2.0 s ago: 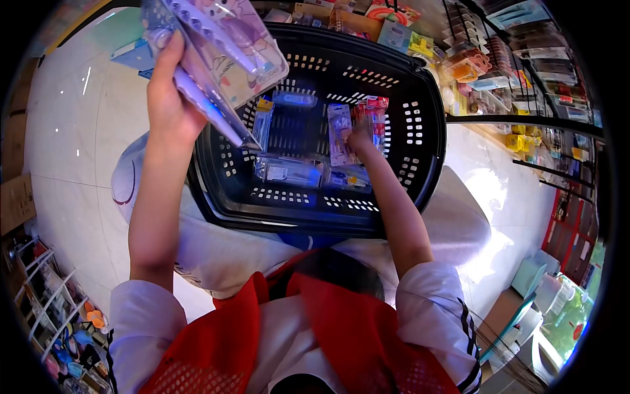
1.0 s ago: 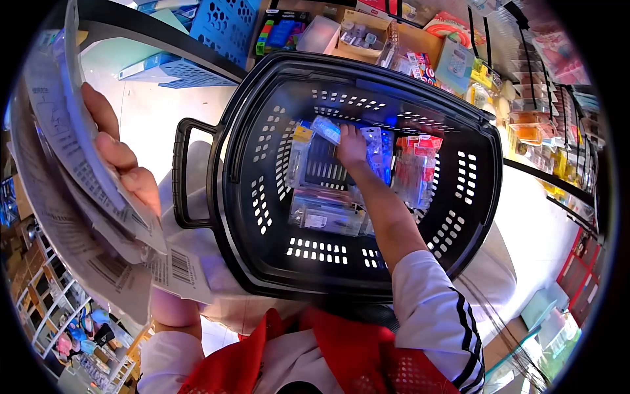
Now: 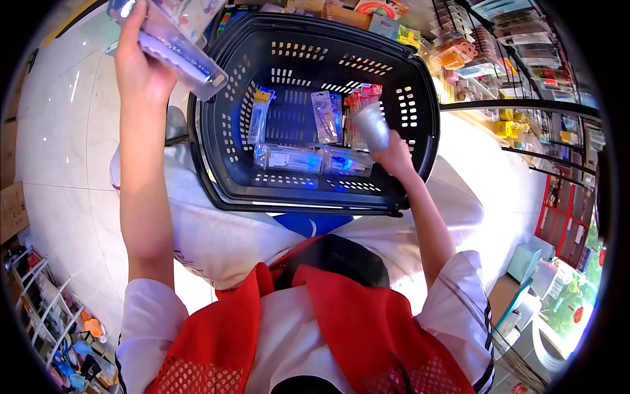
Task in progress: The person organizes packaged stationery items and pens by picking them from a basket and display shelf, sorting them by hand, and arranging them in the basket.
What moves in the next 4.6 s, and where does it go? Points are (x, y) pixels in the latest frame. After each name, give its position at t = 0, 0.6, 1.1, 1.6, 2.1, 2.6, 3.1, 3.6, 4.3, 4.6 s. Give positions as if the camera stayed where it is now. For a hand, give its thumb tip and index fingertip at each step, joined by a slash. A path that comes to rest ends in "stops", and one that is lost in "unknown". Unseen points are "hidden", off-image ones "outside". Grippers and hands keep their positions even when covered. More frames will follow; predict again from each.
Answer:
stack of purple compass packs: (175, 41) (190, 42) (188, 46) (177, 47) (181, 51) (200, 35) (193, 34) (206, 43) (189, 22) (203, 4)
small clear stationery pack: (371, 126) (352, 158) (382, 110) (378, 111) (368, 98) (304, 116) (254, 134) (251, 131) (259, 111) (259, 111)
left hand: (135, 12)/(153, 2) (144, 4)/outside (141, 6)/outside (133, 8)/outside (132, 9)/outside (138, 5)/outside outside outside outside outside
right hand: (375, 155)/(386, 139) (367, 174)/(368, 154) (376, 126)/(392, 119) (375, 119)/(390, 101) (354, 107)/(375, 89) (250, 118)/(270, 100) (252, 122)/(259, 119) (244, 121)/(245, 124) (320, 116)/(334, 110) (316, 123)/(324, 119)

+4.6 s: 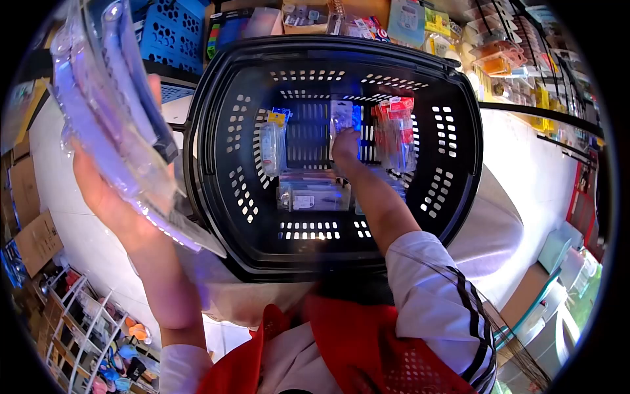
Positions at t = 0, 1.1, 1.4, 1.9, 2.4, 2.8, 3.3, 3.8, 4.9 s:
stack of purple compass packs: (123, 128) (121, 125) (123, 124) (126, 121) (124, 119) (144, 112) (302, 131) (313, 205) (300, 170)
lilac stationery pack: (342, 126) (316, 134) (316, 134) (316, 134) (322, 131) (346, 128) hidden hidden hidden
left hand: (80, 127)/(96, 68) (87, 122)/(113, 49) (89, 119)/(119, 53) (93, 120)/(121, 54) (86, 126)/(121, 63) (104, 117)/(124, 57) (305, 160)/(288, 107) (277, 218)/(342, 180) (311, 209)/(286, 155)
right hand: (340, 138)/(348, 131) (355, 135)/(357, 134) (359, 136)/(360, 135) (355, 131)/(356, 132) (321, 140)/(323, 141) (342, 137)/(345, 137) (393, 92)/(361, 92) (332, 228)/(359, 189) (321, 185)/(367, 138)

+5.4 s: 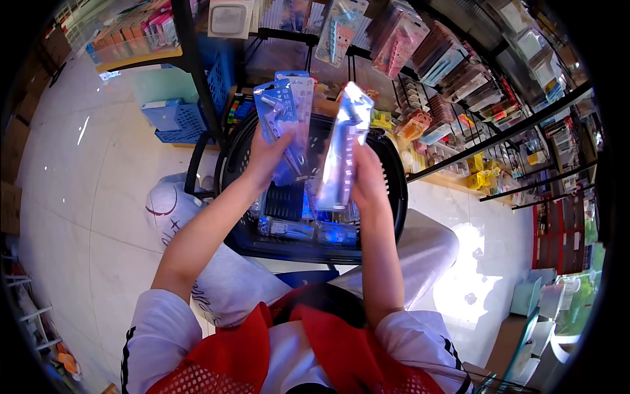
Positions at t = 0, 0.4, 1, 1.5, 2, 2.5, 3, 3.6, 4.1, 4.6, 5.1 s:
stack of purple compass packs: (285, 123) (293, 141) (332, 145) (315, 149) (338, 142) (295, 134) (248, 114) (225, 94) (229, 100) (287, 113) (264, 116)
blue compass pack: hidden hidden hidden hidden hidden (321, 136) (305, 175) (275, 194) (275, 195) (276, 185) (276, 185)
narrow lilac compass pack: hidden hidden (290, 117) (297, 130) (337, 108) (296, 132) hidden hidden hidden (302, 116) (304, 185)
cartoon girl compass pack: hidden hidden hidden hidden hidden hidden (256, 116) (227, 98) (232, 103) hidden hidden
left hand: (292, 134)/(286, 118) (286, 131)/(287, 123) (294, 132)/(283, 122) (287, 124)/(273, 103) (293, 127)/(302, 128) (295, 132)/(304, 134) (232, 96)/(234, 93) (216, 74)/(218, 70) (222, 76)/(213, 75) (296, 122)/(289, 111) (263, 93)/(262, 90)
right hand: (351, 141)/(338, 141) (297, 154)/(300, 144) (339, 145)/(336, 133) (322, 157)/(318, 148) (353, 144)/(349, 135) (326, 128)/(320, 130) (308, 175)/(307, 175) (277, 193)/(281, 195) (268, 186)/(268, 193) (303, 127)/(302, 124) (301, 188)/(301, 188)

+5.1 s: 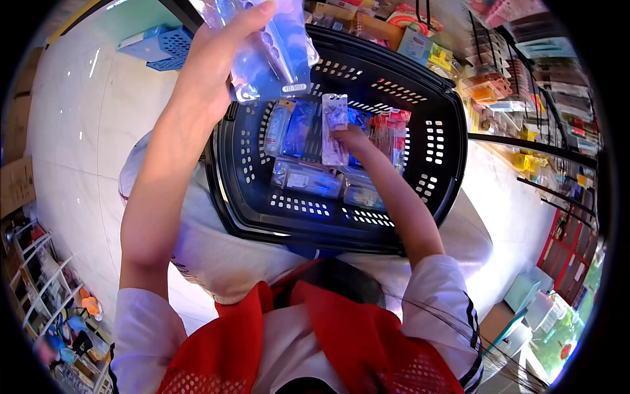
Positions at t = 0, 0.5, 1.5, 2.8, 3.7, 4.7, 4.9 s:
stack of purple compass packs: (268, 49) (273, 32) (292, 52) (287, 47) (291, 50) (298, 53) (296, 53)
narrow lilac compass pack: (335, 129) (316, 131) stops
blue compass pack: (274, 51) (275, 44) (347, 131) (340, 133) (327, 139) (328, 141) (326, 149)
cartoon girl compass pack: hidden hidden (298, 58) (297, 38) (299, 41) stops
left hand: (261, 11)/(267, 3) (281, 5)/outside (304, 36)/(301, 30) (288, 20)/(291, 22) (287, 22)/(290, 23) (291, 18)/(301, 24) (288, 15)/(298, 21)
right hand: (330, 130)/(330, 129) (312, 135)/(321, 140) (352, 145)/(362, 142) (333, 140)/(352, 120) (321, 140)/(328, 136) (321, 132)/(323, 115) (322, 131)/(325, 116)

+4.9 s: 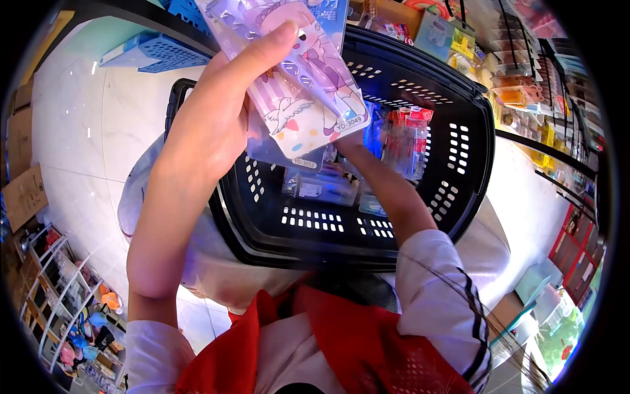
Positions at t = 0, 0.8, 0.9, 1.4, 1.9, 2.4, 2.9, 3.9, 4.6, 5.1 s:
stack of purple compass packs: (293, 77) (294, 81) (291, 81) (299, 80) (323, 73) (318, 107) (333, 113) hidden hidden hidden
blue compass pack: (340, 146) hidden hidden hidden (353, 135) stops
cartoon girl compass pack: (298, 75) (298, 78) (295, 77) (309, 75) (341, 71) (395, 138) (368, 152) (379, 148) (361, 129) (333, 132)
blue compass pack: hidden hidden hidden hidden (299, 137) (318, 118) (335, 125) (317, 121) (310, 125) (310, 125)
left hand: (274, 26)/(294, 24) (271, 25)/(285, 20) (271, 27)/(285, 21) (285, 27)/(297, 24) (341, 92)/(331, 51) (330, 107)/(320, 77) (332, 109)/(338, 94) (342, 71)/(348, 57) (351, 86)/(356, 75) (355, 90)/(361, 80)
right hand: (335, 129)/(337, 112) (338, 129)/(346, 128) (339, 129)/(346, 130) (343, 128)/(345, 128) (385, 92)/(358, 113) (383, 154)/(383, 147) (365, 135)/(370, 125) (318, 138)/(323, 132) (361, 119)/(384, 113) (326, 136)/(335, 114)

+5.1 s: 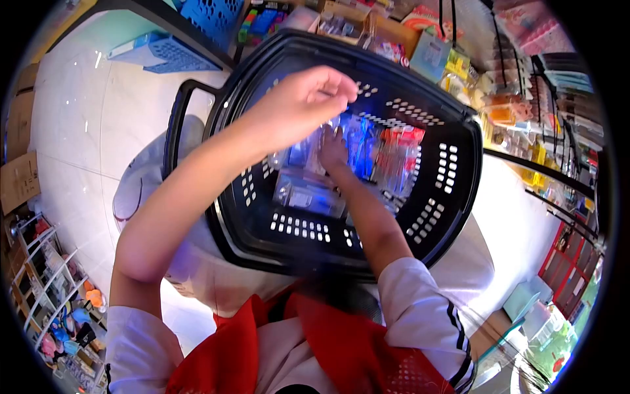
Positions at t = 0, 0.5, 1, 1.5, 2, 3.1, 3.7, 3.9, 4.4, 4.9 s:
bunch of pink compass packs: hidden hidden hidden hidden hidden hidden (323, 212) (346, 229) (338, 222) (334, 212)
blue and pink compass pack: hidden hidden hidden hidden hidden hidden (333, 128) (406, 164) (330, 162) (364, 135)
left hand: (346, 103)/(353, 95) (272, 8)/(287, 5) (247, 6)/outside (224, 16)/(244, 3) (230, 8)/outside unknown
right hand: (318, 149)/(328, 128) (457, 76)/(393, 36) unknown

